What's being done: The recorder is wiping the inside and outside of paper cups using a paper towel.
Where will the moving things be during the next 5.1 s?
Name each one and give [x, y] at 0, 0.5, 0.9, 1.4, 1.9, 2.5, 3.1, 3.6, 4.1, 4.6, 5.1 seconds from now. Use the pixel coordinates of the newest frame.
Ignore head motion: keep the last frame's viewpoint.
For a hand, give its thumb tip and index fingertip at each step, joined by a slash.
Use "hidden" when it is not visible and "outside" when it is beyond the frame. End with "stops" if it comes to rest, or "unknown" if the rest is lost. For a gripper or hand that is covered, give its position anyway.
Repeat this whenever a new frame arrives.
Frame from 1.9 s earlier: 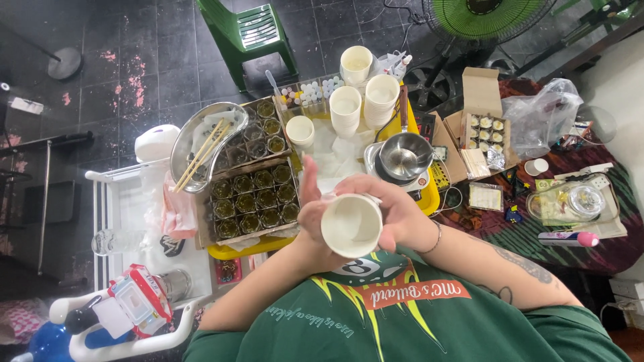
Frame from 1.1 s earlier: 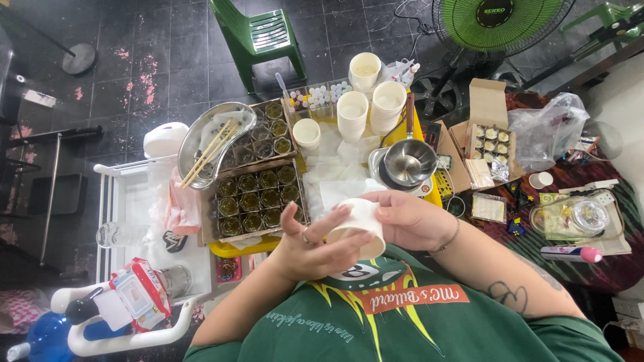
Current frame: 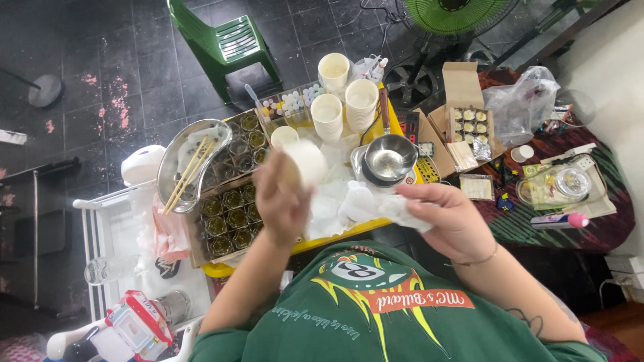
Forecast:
white paper cup: [301, 166] [283, 135] stops
white paper cup: [326, 110] [326, 110] [326, 110] [330, 112] [325, 106] [339, 189] [368, 224] [370, 225] [369, 228] [280, 206] [320, 168]
white paper towel: [396, 209] [443, 215] [439, 218] [452, 219] [451, 200] [405, 197] [347, 194] [352, 199] [394, 219] [401, 204] hidden
white spray bottle: [359, 199] [359, 199] [359, 199] [359, 199] [359, 199] [359, 199] [359, 199] [359, 199] [359, 199] [359, 199] [345, 209]
left hand: [313, 183]/[296, 196] [297, 146]/[292, 144] [333, 129]/[323, 104] [339, 124]/[339, 122] [344, 122]/[334, 124] [362, 210]/[355, 203] [367, 235]/[376, 250] [378, 260]/[378, 236] [355, 245]/[367, 254] [303, 220]/[285, 230] [325, 184]/[308, 138]
right hand: [413, 209]/[397, 196] [461, 209]/[450, 195] [455, 211]/[444, 196] [467, 212]/[454, 200] [464, 195]/[455, 175] [365, 202]/[355, 175] [361, 191]/[340, 209] [370, 243]/[373, 206] [388, 237]/[358, 207] [392, 217]/[393, 201] [333, 226]/[339, 184]

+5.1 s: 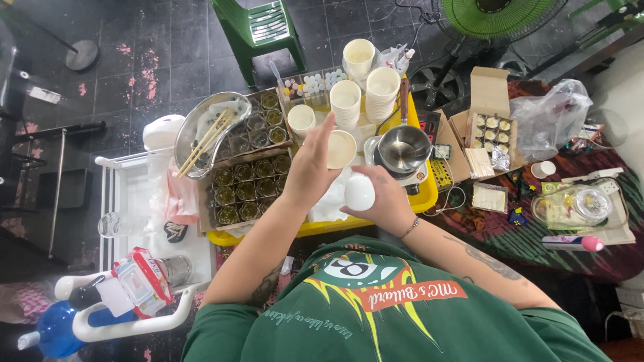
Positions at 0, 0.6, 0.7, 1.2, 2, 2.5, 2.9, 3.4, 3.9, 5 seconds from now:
white paper cup: [339, 150] [351, 152] [348, 149] [333, 155] [350, 214] [329, 212] [297, 191] [286, 191] [302, 192] [295, 178]
left hand: [342, 166]/[331, 115] [354, 170]/[341, 115] [352, 168]/[339, 113] [341, 172]/[319, 119] [356, 245]/[346, 180] [321, 236]/[334, 190] [287, 203]/[287, 168] [285, 221]/[280, 181] [292, 166]/[311, 175] [267, 169]/[290, 155]
right hand: [344, 208]/[356, 167] [344, 213]/[354, 181] [344, 211]/[355, 173] [384, 223]/[400, 163] [373, 218]/[354, 213] [360, 233]/[336, 231] [319, 235]/[290, 210] [307, 226]/[291, 207] [325, 217]/[297, 194] [308, 223]/[292, 195]

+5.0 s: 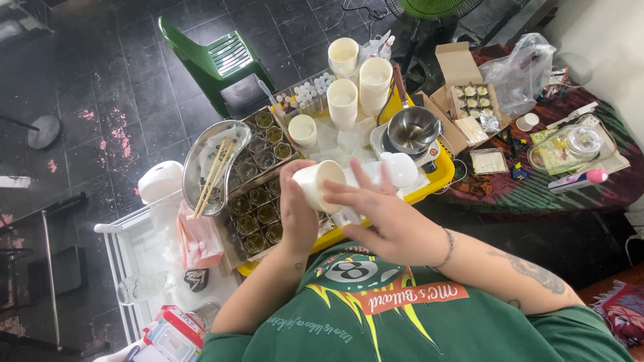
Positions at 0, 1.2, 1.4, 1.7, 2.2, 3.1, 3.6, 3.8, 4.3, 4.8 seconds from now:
white paper cup: [319, 186] [328, 191] [334, 200] [329, 191] [326, 180] [347, 168] [350, 173] [351, 177] [347, 171] [357, 188]
white paper towel: hidden hidden hidden hidden hidden [370, 165] [378, 164] [378, 171] [378, 193] [372, 217]
left hand: [291, 185]/[306, 166] [318, 214]/[308, 182] [299, 175]/[321, 172] [306, 179]/[328, 177] [304, 222]/[290, 172] [365, 199]/[324, 150] [362, 192]/[343, 174] [368, 216]/[328, 159] [346, 189]/[371, 182] [320, 179]/[338, 163]
right hand: [348, 225]/[326, 201] [348, 229]/[336, 210] [349, 220]/[334, 217] [350, 216]/[331, 212] [344, 203]/[340, 195] [366, 165]/[362, 175] [372, 171]/[360, 170] [367, 168]/[370, 177] [370, 170]/[353, 164] [368, 225]/[362, 209]

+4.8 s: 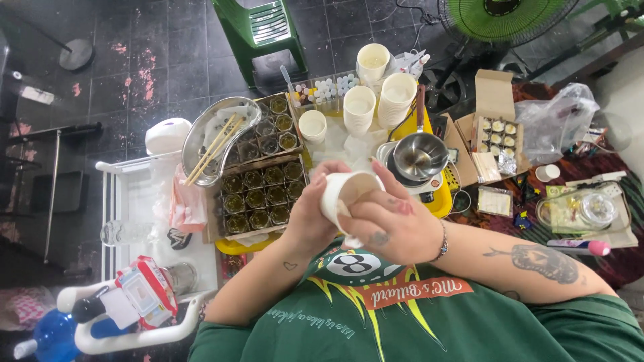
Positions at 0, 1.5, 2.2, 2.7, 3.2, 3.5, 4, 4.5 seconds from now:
white paper cup: [350, 198] [322, 117] [322, 117] [334, 113] stops
white paper towel: [348, 235] [482, 222] [416, 205] [434, 204] stops
left hand: [319, 178]/[342, 167] [330, 132]/[322, 129] [337, 130]/[320, 127] [301, 175]/[292, 170] [196, 194]/[191, 186] [212, 182]/[203, 178] [208, 180]/[204, 177] [207, 173]/[200, 171]
right hand: [352, 236]/[350, 219] [470, 233]/[478, 214] [425, 220]/[409, 213] [431, 223]/[419, 215] [409, 245]/[401, 240] [402, 259]/[390, 252] [400, 264]/[389, 255] [392, 256]/[380, 247]

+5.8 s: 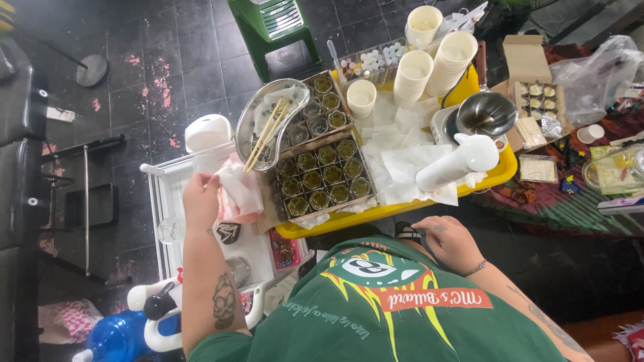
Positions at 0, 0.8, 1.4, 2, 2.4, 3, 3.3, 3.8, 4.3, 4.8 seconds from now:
white paper cup: [416, 66] [416, 66] [416, 66] [421, 71] [426, 62] [425, 55] [429, 30] [558, 61] [578, 81] [530, 75]
white paper cup: hidden hidden hidden hidden hidden hidden [367, 70] [439, 131] [446, 151] [483, 140]
white paper towel: [234, 184] [463, 190] [592, 225] [553, 191] [543, 192] [526, 203] [525, 204] [543, 163] [542, 171] [564, 172]
left hand: [216, 177]/[213, 178] [408, 194]/[394, 187] [409, 105]/[382, 68] [415, 99]/[382, 71] [417, 84]/[389, 61] [420, 78]/[392, 58] [417, 45]/[388, 37] [481, 92]/[472, 91] [482, 107]/[479, 103] [432, 84]/[455, 80]
right hand: [428, 236]/[415, 228] [466, 181]/[452, 166] [569, 204]/[554, 201] [545, 183]/[534, 180] [540, 185]/[525, 182] [524, 195]/[511, 192] [518, 191]/[505, 188] [487, 145]/[531, 64] [486, 159]/[533, 92] [522, 149]/[574, 89]

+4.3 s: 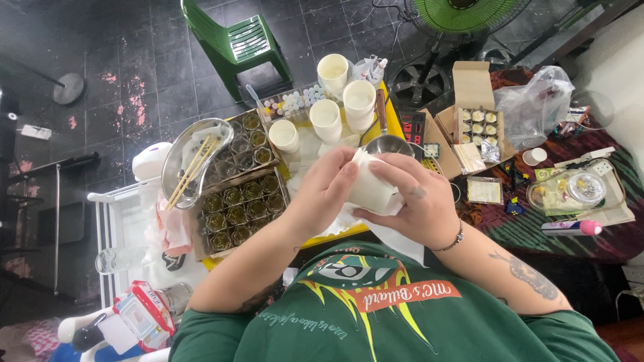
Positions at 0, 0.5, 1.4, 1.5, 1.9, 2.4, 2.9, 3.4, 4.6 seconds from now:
white paper cup: [359, 175] [317, 168] [327, 128] [330, 129] [326, 133] [296, 166] [300, 171] [297, 165] [296, 231]
white paper cup: [377, 185] [408, 177] [319, 106] stops
white paper towel: [394, 235] [416, 236] [450, 253] [447, 255] [421, 250] [359, 240] [355, 238] [357, 238] [329, 184]
white spray bottle: [352, 204] [352, 204] [352, 204] [352, 204] [352, 204] [333, 203] [328, 207] [334, 203] hidden
left hand: [352, 166]/[359, 158] [297, 147]/[329, 139] [329, 142]/[322, 118] [331, 144]/[322, 120] [329, 157]/[321, 106] [319, 180]/[323, 137] [333, 182]/[312, 136] [327, 177]/[305, 136] [356, 243]/[303, 166]
right hand: [356, 217]/[377, 161] [387, 209]/[419, 157] [429, 227]/[447, 216] [427, 232]/[443, 220] [400, 234]/[404, 199] [329, 223]/[330, 179] [324, 223]/[330, 193] [329, 224]/[333, 177] [354, 203]/[338, 185]

